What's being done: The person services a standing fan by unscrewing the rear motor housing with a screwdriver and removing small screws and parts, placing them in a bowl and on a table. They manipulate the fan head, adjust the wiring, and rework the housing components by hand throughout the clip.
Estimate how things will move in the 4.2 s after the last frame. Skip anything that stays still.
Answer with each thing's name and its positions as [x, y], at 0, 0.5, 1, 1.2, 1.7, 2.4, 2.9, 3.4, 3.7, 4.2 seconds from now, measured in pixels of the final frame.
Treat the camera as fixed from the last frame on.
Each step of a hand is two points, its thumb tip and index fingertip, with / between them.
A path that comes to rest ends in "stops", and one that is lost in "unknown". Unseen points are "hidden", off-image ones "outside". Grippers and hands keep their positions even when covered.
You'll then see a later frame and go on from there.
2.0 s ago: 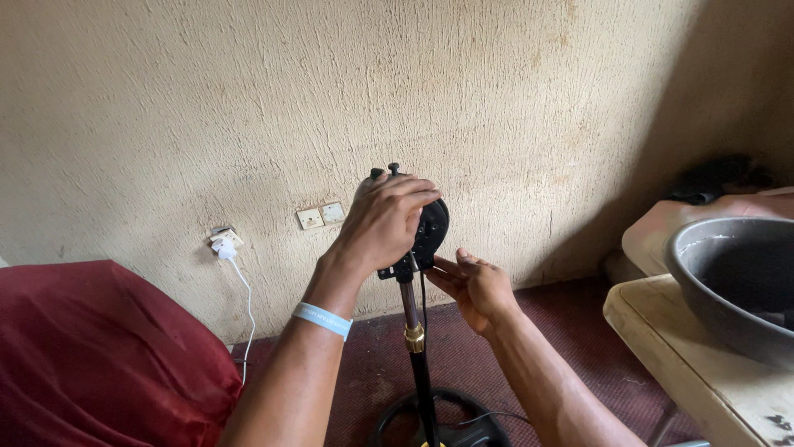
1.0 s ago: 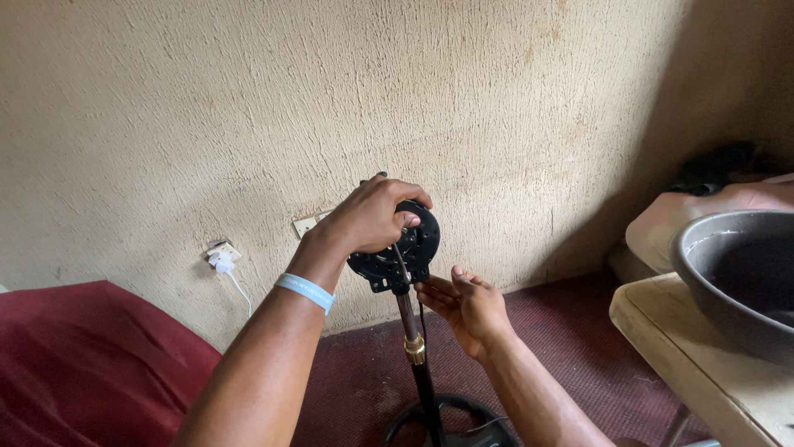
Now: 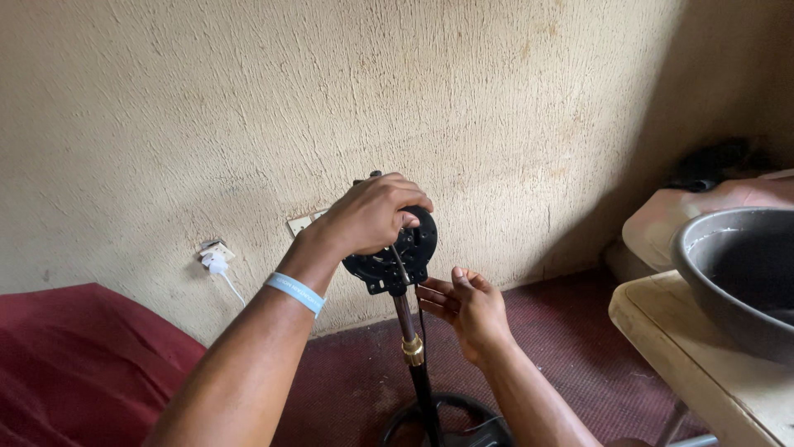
left hand: [420, 222]/[426, 213] [414, 239]/[431, 212] [398, 241]/[431, 224] [395, 238]/[430, 227] [395, 231]/[431, 233] [388, 232]/[430, 234] [403, 247]/[432, 235] [401, 242]/[437, 232] stops
right hand: [461, 270]/[450, 276] [463, 265]/[446, 273] [458, 267]/[445, 272] [455, 264]/[442, 269] [457, 265]/[450, 273] [457, 268]/[446, 279] [442, 279]/[440, 283] [417, 287]/[417, 287] [414, 283]/[418, 281] [417, 276]/[424, 276]

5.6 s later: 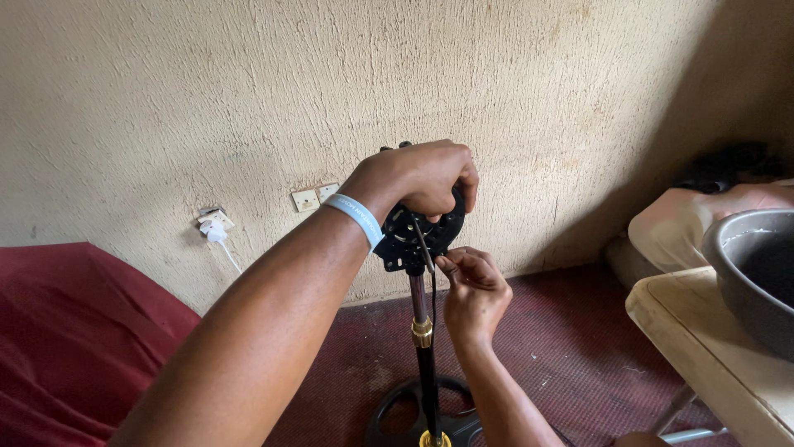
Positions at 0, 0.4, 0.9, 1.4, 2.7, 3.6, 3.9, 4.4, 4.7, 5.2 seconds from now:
black standing fan motor head: [416, 216] [415, 214] [416, 214] [416, 216] hidden hidden hidden [394, 210] stops
red-handled screwdriver: hidden hidden hidden hidden outside outside outside outside [784, 235] [537, 269]
left hand: [433, 202]/[464, 210] [436, 197]/[462, 207] [433, 206]/[465, 204] [431, 205]/[465, 208] outside outside outside outside [667, 316]/[741, 234] [445, 198]/[481, 173]
right hand: [443, 262]/[445, 261] [443, 256]/[448, 259] [441, 255]/[450, 255] [440, 258]/[452, 256] outside outside outside outside [757, 315]/[764, 249] [551, 316]/[552, 283]

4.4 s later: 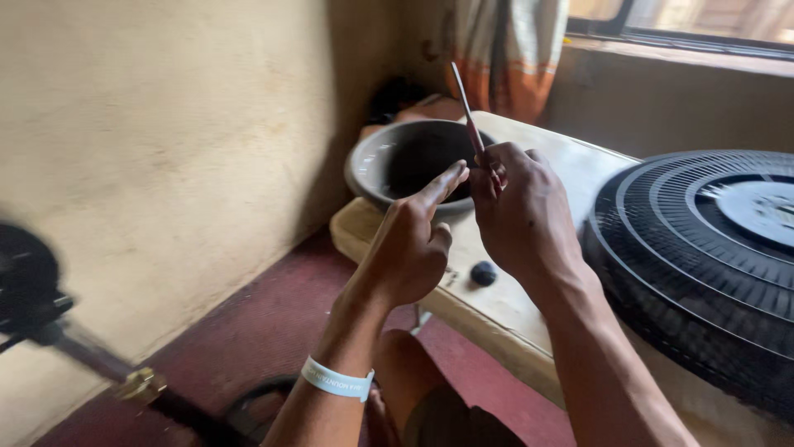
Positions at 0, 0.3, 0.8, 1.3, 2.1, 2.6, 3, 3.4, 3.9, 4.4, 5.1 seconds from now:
black standing fan motor head: [12, 279] [12, 279] [12, 279] outside [11, 262] [11, 261] [13, 261] [11, 262] [14, 257] [9, 256] [1, 255]
red-handled screwdriver: [476, 139] [294, 158] [127, 274] [129, 343] [121, 345] [132, 341] [129, 344] [123, 342] [103, 345] [82, 347] [89, 336]
left hand: [435, 228]/[462, 159] [268, 257]/[287, 165] outside outside outside outside outside outside outside outside outside
right hand: [479, 175]/[489, 163] [326, 224]/[315, 170] [170, 313]/[173, 275] [160, 370]/[155, 327] [151, 378]/[142, 338] [162, 376]/[160, 338] [154, 377]/[152, 340] [147, 377]/[145, 336] [149, 381]/[140, 339] [133, 371]/[134, 332] [134, 348]/[175, 345]

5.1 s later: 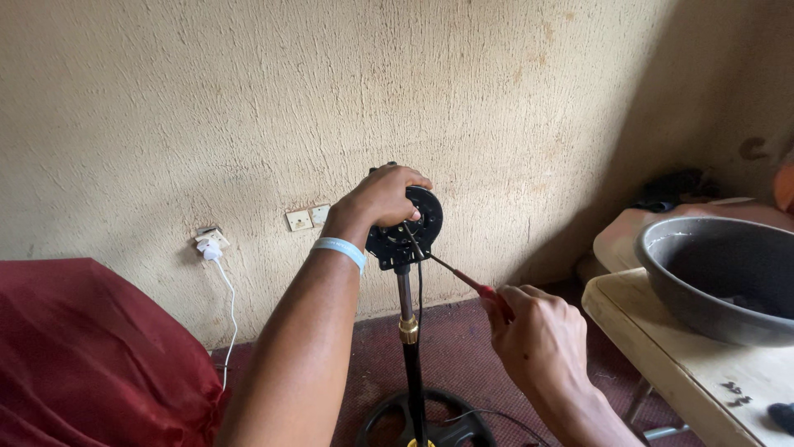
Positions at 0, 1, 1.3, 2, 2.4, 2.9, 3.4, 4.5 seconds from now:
right hand: [488, 304]/[507, 316] [492, 295]/[517, 311] [491, 300]/[505, 288] [483, 296]/[510, 322] [480, 303]/[503, 318] [478, 313]/[498, 320] stops

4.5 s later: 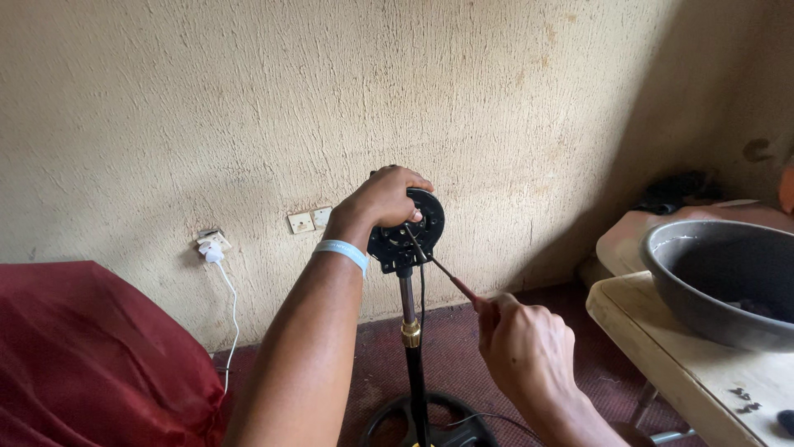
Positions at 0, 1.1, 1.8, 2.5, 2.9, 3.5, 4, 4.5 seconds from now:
red-handled screwdriver: [468, 293] [474, 291] [481, 291] [477, 288] [478, 288] [478, 290] [509, 285] [654, 274]
left hand: [419, 220]/[432, 189] [415, 218]/[427, 165] [413, 217]/[417, 182] [413, 215]/[418, 183] [410, 215]/[419, 184] [411, 214]/[419, 185] [414, 218]/[427, 177] [613, 247]/[621, 213]
right hand: [484, 308]/[497, 322] [493, 325]/[495, 301] [487, 309]/[497, 300] [489, 307]/[488, 300] [487, 303]/[491, 294] [489, 305]/[494, 304] [524, 305]/[538, 288] [688, 318]/[687, 315]

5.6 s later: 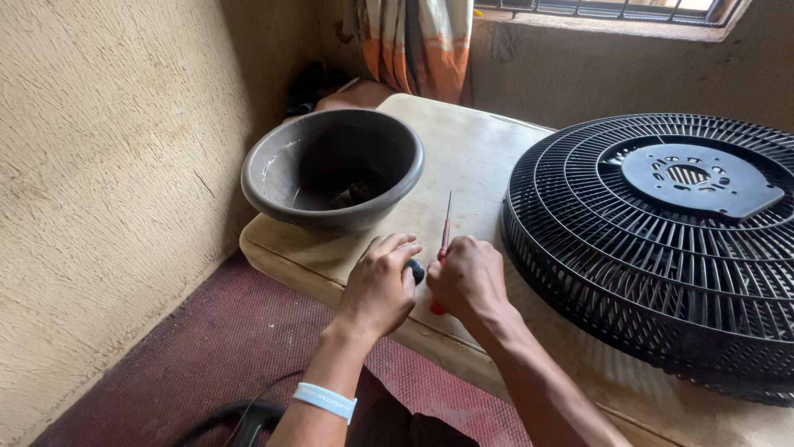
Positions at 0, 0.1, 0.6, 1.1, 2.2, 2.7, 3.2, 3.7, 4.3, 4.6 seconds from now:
red-handled screwdriver: [443, 250] [443, 249] [440, 252] [431, 251] [420, 249] [421, 252] [431, 249] stops
left hand: [407, 269]/[418, 248] [410, 267]/[421, 250] [413, 272]/[421, 254] [352, 265]/[360, 245] [393, 266]/[398, 244] [381, 274]/[390, 249] [422, 282]/[428, 268] [359, 280]/[358, 264] [367, 273]/[367, 264] [365, 268]/[365, 266]
right hand: [437, 263]/[446, 275] [435, 263]/[445, 276] [422, 265]/[444, 275] [417, 244]/[411, 234] [417, 268]/[410, 250] [418, 269]/[410, 252] [484, 277]/[475, 263] [435, 287]/[422, 271] [378, 284]/[387, 279] [382, 277]/[385, 273]

